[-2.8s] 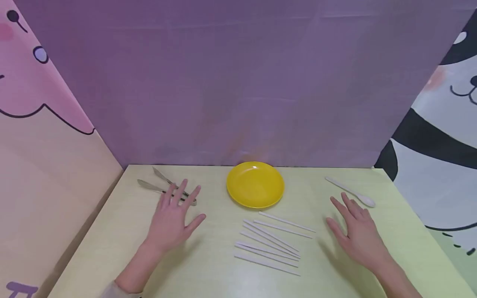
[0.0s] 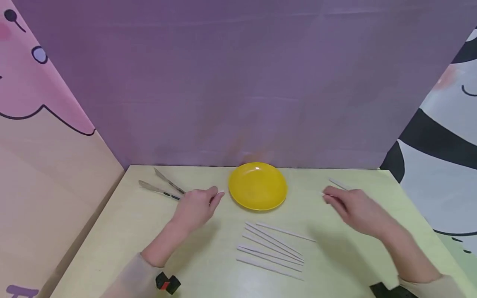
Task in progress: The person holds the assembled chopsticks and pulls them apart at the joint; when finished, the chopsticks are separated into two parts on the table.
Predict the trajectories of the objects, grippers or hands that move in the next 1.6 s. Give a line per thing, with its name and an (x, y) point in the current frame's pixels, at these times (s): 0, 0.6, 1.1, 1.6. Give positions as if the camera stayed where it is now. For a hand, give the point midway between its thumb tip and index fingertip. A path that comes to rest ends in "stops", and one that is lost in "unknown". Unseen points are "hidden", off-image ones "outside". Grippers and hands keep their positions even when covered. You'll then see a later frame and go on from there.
white chopstick tip half: hidden (343, 208) (341, 219) (340, 227)

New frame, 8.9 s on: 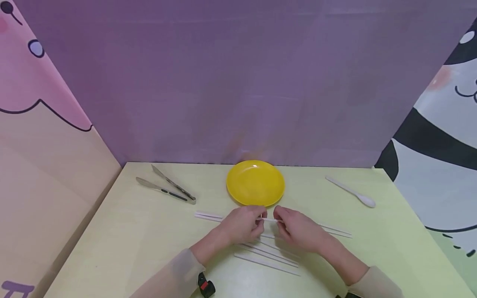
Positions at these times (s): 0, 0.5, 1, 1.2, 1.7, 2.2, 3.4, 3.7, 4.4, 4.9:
white chopstick: (269, 219) (269, 218) (270, 216) (270, 216) (215, 208) (209, 213) (206, 223) stops
white chopstick tip half: hidden hidden hidden hidden (325, 200) (333, 210) (332, 234) (333, 235) hidden hidden
left hand: (271, 219) (269, 219) (269, 217) (267, 218) (229, 210) (224, 210) (221, 222) (223, 220) (243, 212) (269, 222)
right hand: (286, 221) (285, 222) (284, 220) (284, 221) (323, 204) (330, 207) (334, 232) (333, 232) (315, 223) (297, 225)

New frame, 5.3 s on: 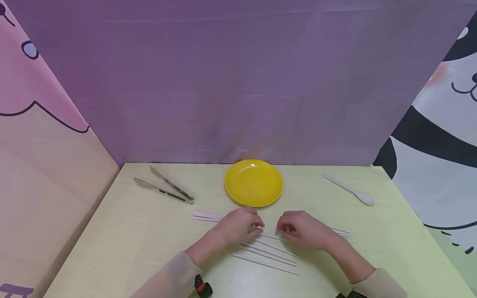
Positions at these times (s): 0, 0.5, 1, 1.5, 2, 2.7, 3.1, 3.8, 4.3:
white chopstick: (269, 236) (268, 237) (268, 225) (269, 224) (274, 221) (274, 223) (274, 228) (268, 220) hidden

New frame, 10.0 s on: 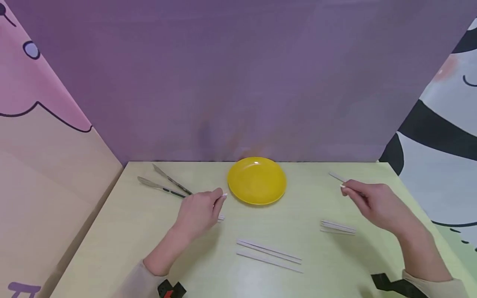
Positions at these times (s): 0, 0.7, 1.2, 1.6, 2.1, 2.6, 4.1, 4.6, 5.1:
white chopstick: (270, 249) (270, 249) (270, 249) (270, 249) (270, 249) (270, 249) (269, 247) (269, 231) (273, 223)
white chopstick tip half: hidden (344, 216) (338, 229) (340, 235) (337, 236) (337, 237) (337, 237) (337, 237) hidden

